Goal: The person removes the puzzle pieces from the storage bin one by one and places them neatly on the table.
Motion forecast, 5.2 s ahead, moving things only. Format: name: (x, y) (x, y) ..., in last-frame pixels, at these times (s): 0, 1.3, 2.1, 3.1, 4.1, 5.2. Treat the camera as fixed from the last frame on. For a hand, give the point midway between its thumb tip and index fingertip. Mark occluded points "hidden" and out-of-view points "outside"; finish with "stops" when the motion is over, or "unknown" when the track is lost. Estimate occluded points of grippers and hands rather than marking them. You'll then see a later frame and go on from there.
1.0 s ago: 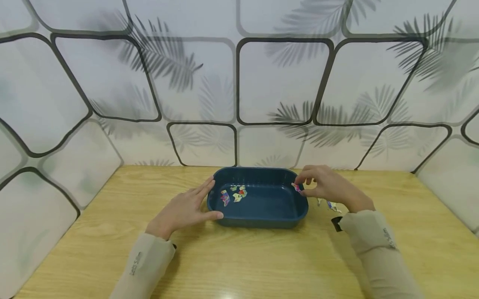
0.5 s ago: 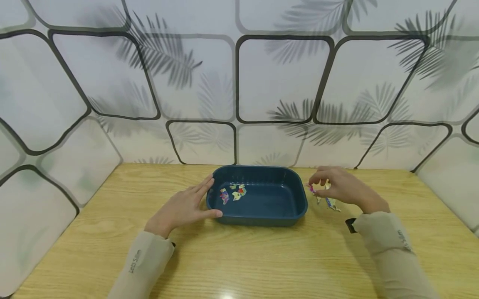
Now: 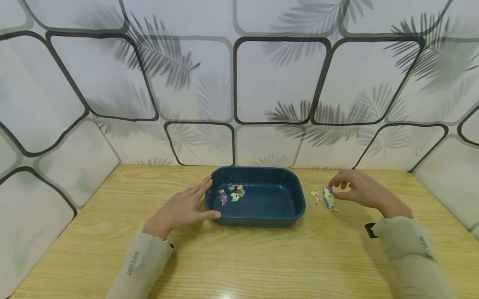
small pink-purple puzzle piece: (331, 190) (348, 198) (343, 197) stops
right hand: (329, 192) (347, 198) (343, 189) (301, 166) (261, 177) (243, 191)

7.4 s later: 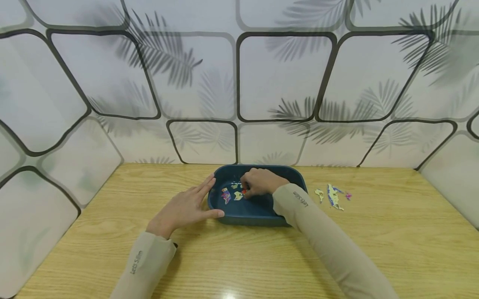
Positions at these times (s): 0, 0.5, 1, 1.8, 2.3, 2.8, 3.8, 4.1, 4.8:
red and green puzzle piece: (244, 192) (245, 191) (247, 186) (257, 176) (268, 174) (280, 172) (308, 172) (315, 174) (334, 176)
right hand: (245, 196) (244, 193) (247, 189) (258, 179) (269, 176) (280, 175) (306, 176) (313, 178) (333, 181)

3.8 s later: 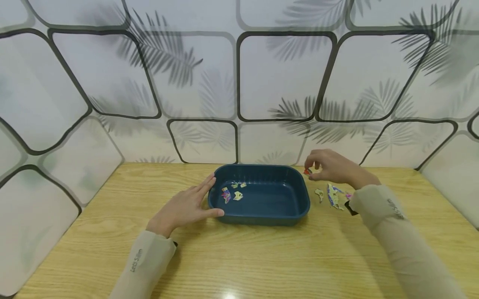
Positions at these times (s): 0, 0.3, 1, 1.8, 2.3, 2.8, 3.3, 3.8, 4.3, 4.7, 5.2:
red and green puzzle piece: (308, 172) (315, 174) (334, 176) (351, 188) (359, 194) stops
right hand: (306, 175) (314, 177) (333, 181) (349, 191) (358, 195) (344, 182) (307, 171) (274, 172) (251, 178) (242, 186) (238, 193)

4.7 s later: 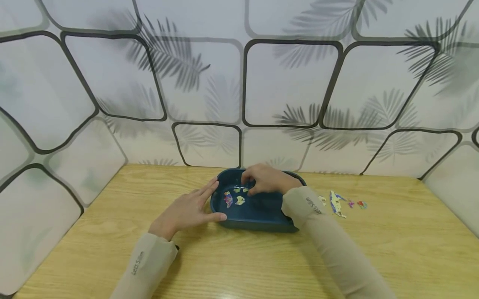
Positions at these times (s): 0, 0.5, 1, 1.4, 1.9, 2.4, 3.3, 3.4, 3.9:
cream fish-shaped puzzle piece: (240, 200) (240, 200) (240, 200) (240, 200) (240, 203) (240, 203) (240, 202) (239, 200) (248, 190)
right hand: (244, 190) (240, 197) (240, 200) (241, 201) (241, 203) (242, 204) (241, 202) (241, 201) (249, 191)

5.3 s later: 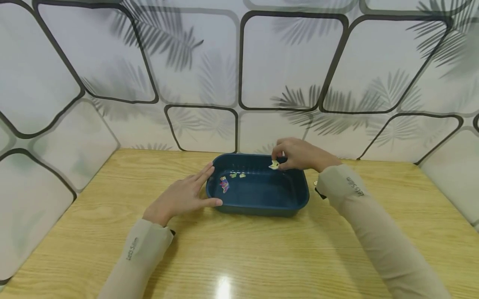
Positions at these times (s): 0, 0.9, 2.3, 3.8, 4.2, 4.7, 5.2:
cream fish-shaped puzzle piece: (275, 165) (296, 164) (332, 169) (365, 185) (372, 189) (374, 193) (374, 193)
right hand: (275, 165) (296, 165) (331, 170) (365, 186) (373, 190) (368, 181) (341, 169)

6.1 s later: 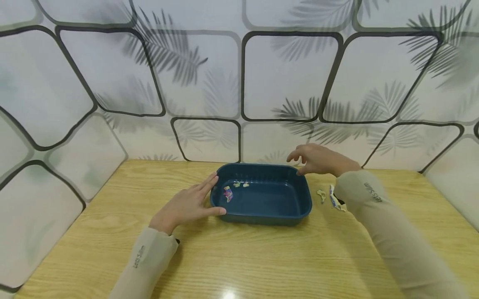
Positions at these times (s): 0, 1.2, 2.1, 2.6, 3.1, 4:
right hand: (292, 168) (257, 180) (251, 188) (252, 190) stops

